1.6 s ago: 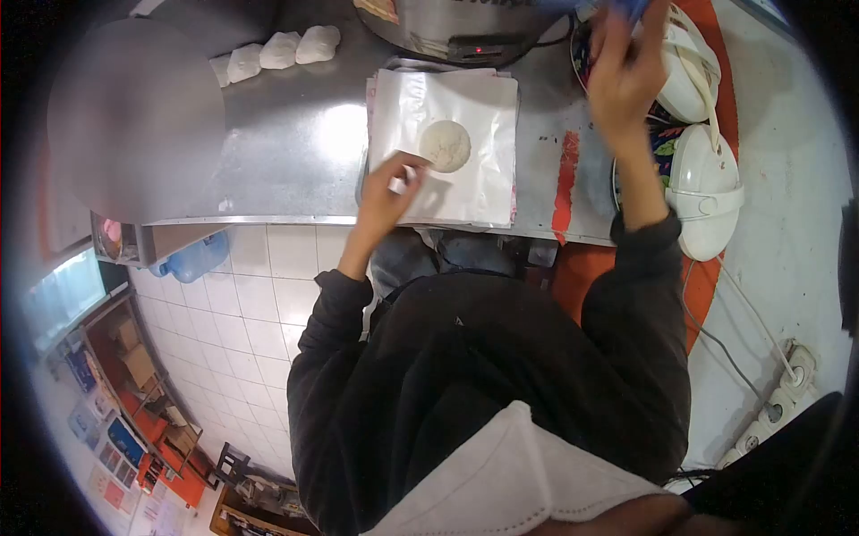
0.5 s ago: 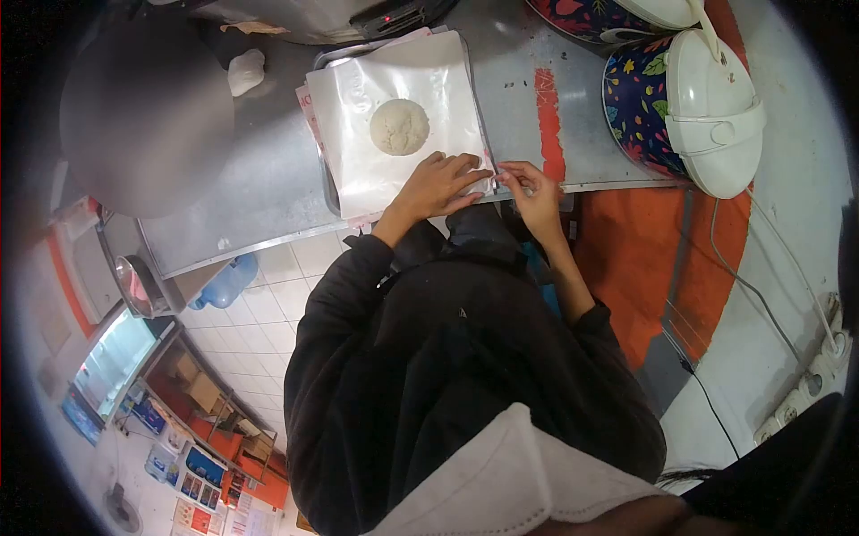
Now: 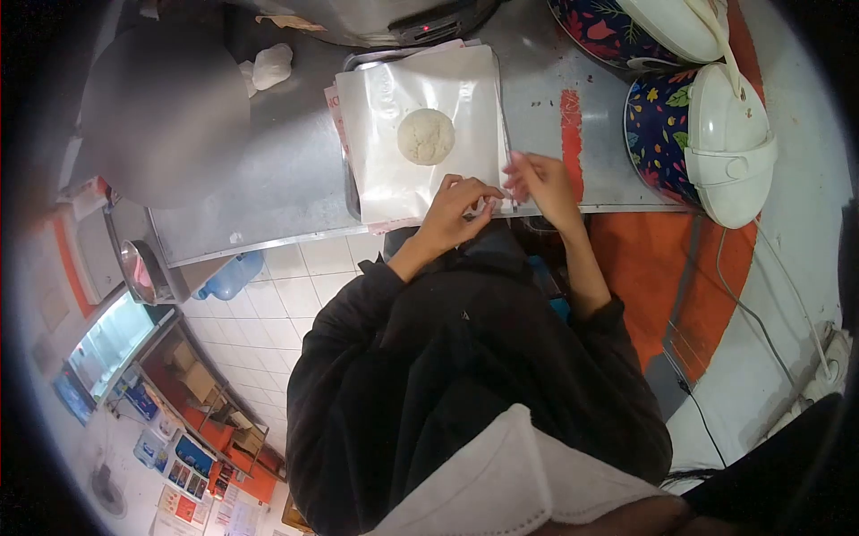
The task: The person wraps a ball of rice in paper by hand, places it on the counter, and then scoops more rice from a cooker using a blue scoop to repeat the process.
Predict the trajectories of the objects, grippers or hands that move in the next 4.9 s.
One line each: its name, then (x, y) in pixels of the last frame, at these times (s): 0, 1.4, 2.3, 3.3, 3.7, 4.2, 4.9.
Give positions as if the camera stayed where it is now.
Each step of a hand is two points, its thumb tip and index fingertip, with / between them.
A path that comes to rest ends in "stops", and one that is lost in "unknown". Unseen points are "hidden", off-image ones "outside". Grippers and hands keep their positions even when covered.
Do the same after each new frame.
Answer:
rice ball in white paper wrapper: (425, 137) (423, 149) (430, 138) (431, 131) (443, 153) (420, 143) (293, 91)
left hand: (491, 205)/(500, 194) (453, 149)/(470, 118) (387, 146)/(383, 136) (391, 135)/(394, 122) (422, 122)/(417, 124) (428, 148)/(407, 134) (308, 89)/(292, 76)
right hand: (507, 153)/(508, 165) (478, 206)/(473, 176) (471, 123)/(483, 116) (461, 123)/(456, 109) (465, 155)/(459, 136) (440, 138)/(435, 124) (298, 38)/(294, 4)

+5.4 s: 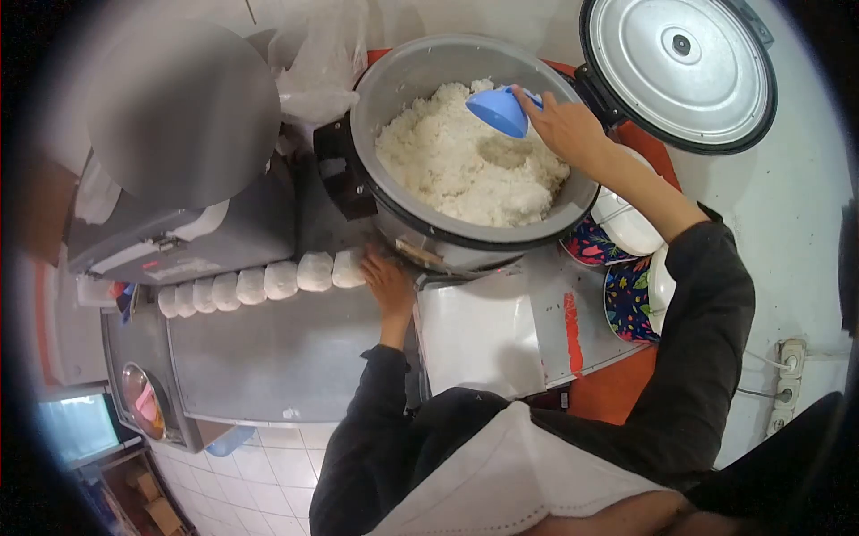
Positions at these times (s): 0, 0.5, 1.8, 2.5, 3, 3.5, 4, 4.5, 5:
blue plastic rice scoop: (501, 110) (458, 119) (550, 176) (522, 142) (469, 164) (457, 128) (498, 112) (453, 149) (407, 161)
left hand: (400, 257)/(379, 240) (372, 184)/(348, 170) (372, 184)/(354, 172) (371, 182)/(353, 171) (367, 187)/(352, 177) (368, 179)/(353, 170) stops
right hand: (540, 122)/(513, 92) (507, 128)/(458, 110) (578, 150)/(537, 143) (558, 121)/(504, 124) (497, 160)/(455, 143) (489, 130)/(472, 116) (518, 129)/(503, 109) (464, 149)/(455, 140) (443, 169)/(416, 141)

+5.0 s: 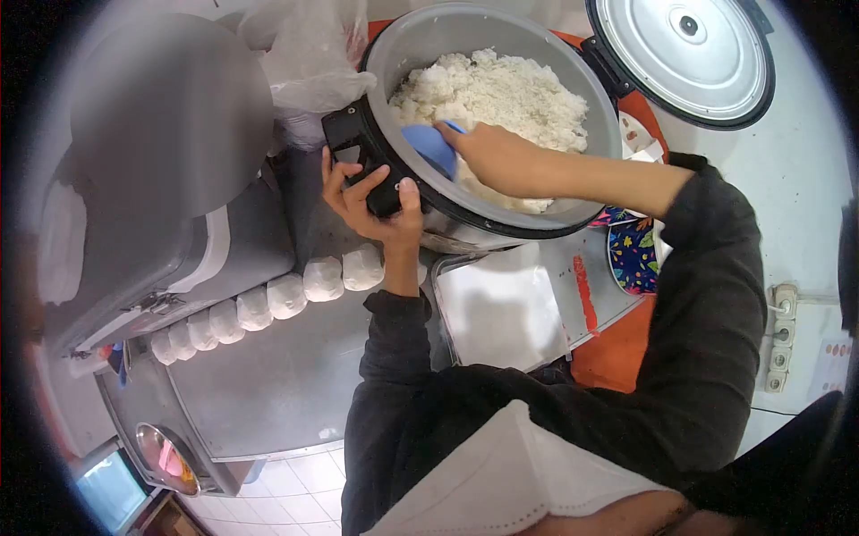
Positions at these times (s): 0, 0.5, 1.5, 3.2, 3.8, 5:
blue plastic rice scoop: (429, 147) (441, 142) (503, 93) hidden hidden hidden
rice ball in white paper wrapper: hidden hidden (536, 108) (510, 318) stops
left hand: (404, 174)/(381, 165) (402, 170)/(381, 164) (418, 190)/(381, 168) unknown
right hand: (476, 154)/(439, 124) (489, 166)/(446, 123) (579, 184)/(545, 167) unknown

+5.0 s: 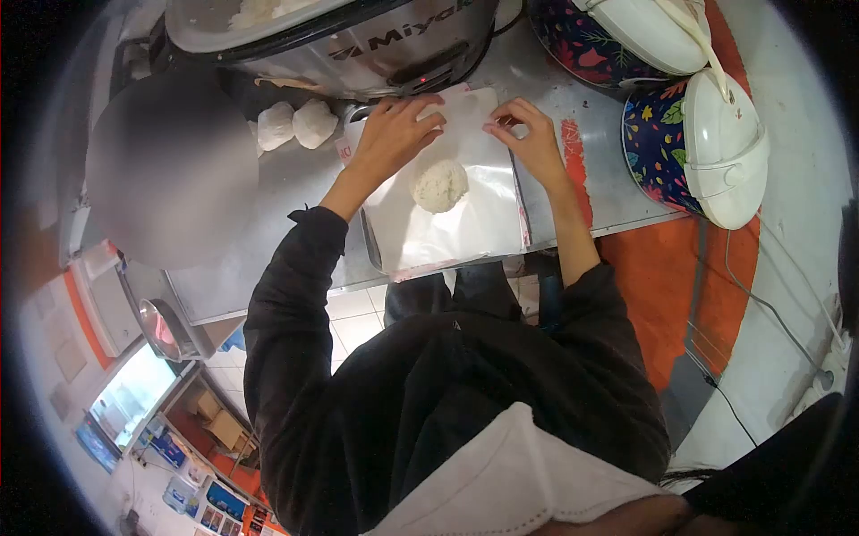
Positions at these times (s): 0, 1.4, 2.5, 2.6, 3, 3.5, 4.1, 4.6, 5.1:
rice ball in white paper wrapper: (440, 185) (438, 194) (441, 187) (446, 186) (444, 190) (449, 200) (440, 201) (271, 249) (157, 260)
left hand: (435, 133)/(439, 119) (470, 201)/(478, 162) (409, 192)/(404, 181) (410, 199)/(413, 189) (403, 221)/(411, 199) (419, 189)/(418, 183) (442, 205)/(415, 185) (272, 271)/(240, 237) (162, 253)/(150, 256)
right hand: (489, 127)/(493, 120) (487, 248)/(476, 230) (474, 162)/(472, 151) (475, 174)/(470, 163) (489, 184)/(472, 171) (473, 189)/(464, 171) (462, 194)/(459, 182) (275, 209)/(273, 213) (224, 193)/(232, 176)

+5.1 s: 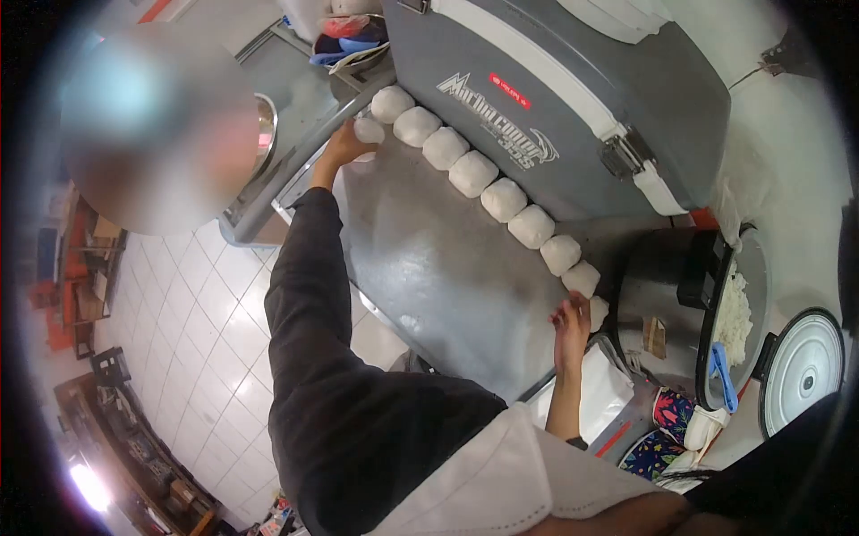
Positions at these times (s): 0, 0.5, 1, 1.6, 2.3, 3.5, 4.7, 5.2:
blue plastic rice scoop: (721, 371) (721, 371) (744, 333) (700, 325) (692, 297) (707, 305) (622, 420) (581, 407)
rice ball on white paper: hidden hidden hidden hidden hidden hidden (621, 413) (600, 409)
left hand: (380, 143)/(357, 113) (389, 134)/(376, 108) (668, 300)/(689, 267) (686, 331)/(703, 290) (688, 341)/(706, 300) (687, 329)/(705, 292) (569, 413)/(596, 380) unknown
right hand: (565, 299)/(568, 289) (702, 366)/(705, 360) (749, 355)/(758, 328) (712, 343)/(711, 325) (699, 312)/(692, 303) (713, 337)/(717, 308) (616, 440)/(614, 425) (592, 425)/(590, 411)

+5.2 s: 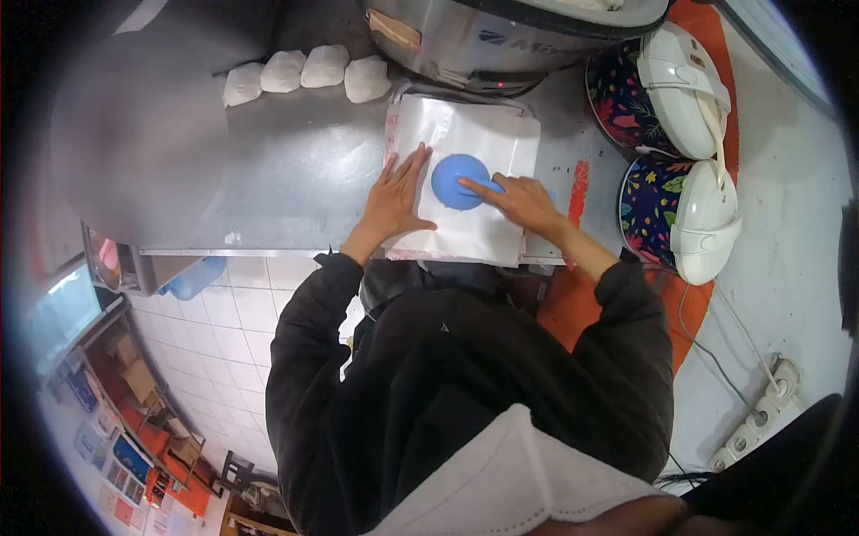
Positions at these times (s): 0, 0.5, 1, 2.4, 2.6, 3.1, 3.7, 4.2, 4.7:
blue plastic rice scoop: (462, 181) (540, 105) hidden hidden hidden hidden hidden hidden hidden
rice ball on white paper: (485, 167) (463, 180) stops
right hand: (499, 193)/(462, 177) (582, 137)/(588, 112) (643, 86)/(653, 48) (533, 248)/(532, 238) (533, 248)/(532, 238) (532, 249)/(533, 239) (534, 250)/(534, 239) (524, 256)/(526, 251) (519, 260)/(523, 254)

